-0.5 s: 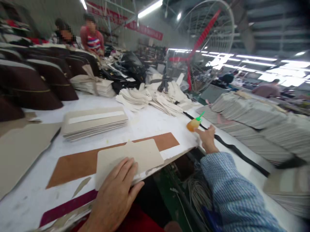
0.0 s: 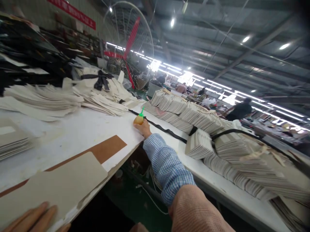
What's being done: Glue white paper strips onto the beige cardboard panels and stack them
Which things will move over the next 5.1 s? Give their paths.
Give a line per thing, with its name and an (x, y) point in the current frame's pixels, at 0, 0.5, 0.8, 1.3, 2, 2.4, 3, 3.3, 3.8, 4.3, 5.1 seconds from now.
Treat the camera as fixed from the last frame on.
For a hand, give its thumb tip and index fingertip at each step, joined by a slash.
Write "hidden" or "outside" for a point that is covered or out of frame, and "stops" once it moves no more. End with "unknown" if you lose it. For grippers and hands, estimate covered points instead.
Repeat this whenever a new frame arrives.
beige cardboard panel: (39, 211) (38, 211) (54, 203) (52, 203) (50, 200) (50, 200) (49, 200) (50, 200) (50, 200) (54, 199) (52, 203)
glue bottle with green nozzle: (131, 124) (129, 122) (113, 142) (99, 158) (90, 162) (65, 171) (53, 174) (38, 177) (66, 170) (57, 169) hidden

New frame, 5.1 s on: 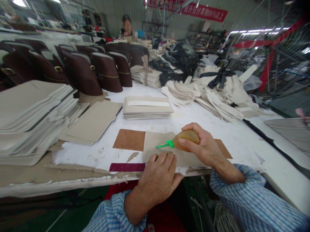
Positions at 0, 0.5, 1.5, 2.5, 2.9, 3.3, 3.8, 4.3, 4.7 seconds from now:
glue bottle with green nozzle: (186, 139) (182, 138) (225, 133) (262, 127) (257, 129) (251, 131) stops
white paper strip: hidden hidden hidden hidden hidden (174, 97) (194, 82) (172, 165) (173, 152)
left hand: (183, 174)/(176, 159) (182, 174)/(176, 160) (181, 173)/(176, 157) (180, 172)/(175, 157) (180, 172)/(175, 159) (179, 174)/(174, 159) (179, 175)/(176, 159) (144, 149)/(148, 145) (152, 150)/(150, 149)
right hand: (179, 139)/(183, 134) (175, 138)/(178, 132) (231, 126)/(222, 124) (264, 124)/(265, 129) unknown

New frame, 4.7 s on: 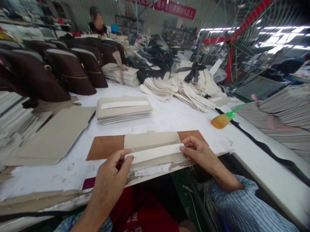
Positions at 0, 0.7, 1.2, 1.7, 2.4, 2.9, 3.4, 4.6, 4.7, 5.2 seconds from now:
white paper strip: (155, 152) (152, 147) (152, 146) (152, 146) (157, 147) (155, 148) stops
left hand: (131, 155)/(130, 154) (128, 148)/(127, 146) (128, 148)/(127, 145) (128, 148)/(127, 146) (132, 157)/(137, 156) (127, 151)/(129, 148) (127, 150)/(130, 148) (151, 171)/(143, 149) (150, 170)/(141, 150) (147, 165)/(135, 154)
right hand: (179, 147)/(182, 146) (177, 144)/(179, 143) (178, 144)/(180, 142) (178, 145)/(180, 142) (179, 146)/(179, 149) (179, 146)/(179, 148) (179, 147)/(180, 149) (182, 157)/(168, 146) (183, 156)/(171, 146) (183, 153)/(176, 149)

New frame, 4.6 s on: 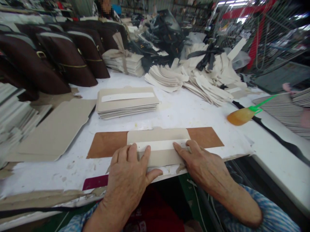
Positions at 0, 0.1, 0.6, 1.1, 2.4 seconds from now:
beige cardboard panel: (159, 148) (159, 148) (160, 148) (160, 151) (121, 83)
white paper strip: (160, 144) (160, 145) (160, 144) (161, 145) (122, 81)
left hand: (156, 171)/(147, 147) (155, 170)/(145, 148) (152, 166)/(138, 152) (141, 164)/(135, 147) (109, 163)/(105, 148)
right hand: (192, 157)/(176, 144) (193, 157)/(179, 144) (193, 153)/(185, 148) (191, 148)/(188, 140) (144, 73)/(154, 67)

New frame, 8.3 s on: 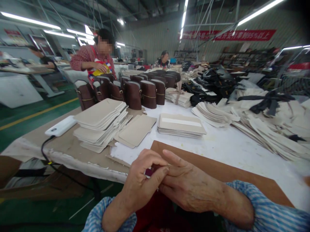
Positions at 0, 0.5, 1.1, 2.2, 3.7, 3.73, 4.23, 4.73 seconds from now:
beige cardboard panel: (137, 130) (137, 130) (135, 131) (180, 175) (206, 170) stops
left hand: (164, 169)/(166, 171) (150, 162)/(149, 169) (132, 149)/(133, 144) (143, 140)/(156, 144) (172, 168)/(170, 154) stops
right hand: (161, 187)/(156, 186) (149, 187)/(145, 186) (150, 132)/(149, 134) (181, 144)/(184, 140) (226, 172)/(226, 163) (226, 172)/(226, 163) (225, 172)/(225, 163) (224, 170)/(224, 161)

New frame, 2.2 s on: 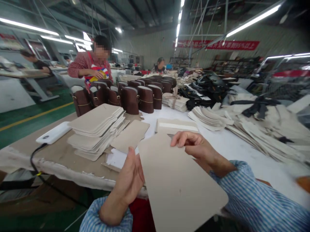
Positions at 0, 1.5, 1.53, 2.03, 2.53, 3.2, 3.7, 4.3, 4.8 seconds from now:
glue bottle with green nozzle: (300, 186) (300, 186) (300, 186) (300, 186) (300, 186) (300, 186) outside outside (297, 184)
beige cardboard panel: (178, 184) (204, 176) (204, 176) (203, 176) (202, 175) (203, 172) (197, 169) (200, 171) (200, 172)
left hand: (140, 147)/(154, 150) (170, 175)/(168, 160) (170, 175)/(168, 160) (169, 177)/(168, 162) (168, 175)/(168, 162) (189, 184)/(188, 174) (206, 203)/(204, 185) (208, 205)/(206, 187) (209, 206)/(207, 189)
right hand: (178, 150)/(181, 146) (224, 177)/(223, 168) (224, 177)/(223, 167) (223, 177)/(222, 167) (222, 174)/(222, 166) (274, 181)/(279, 175) outside (286, 201)/(287, 183) (277, 204)/(283, 190)

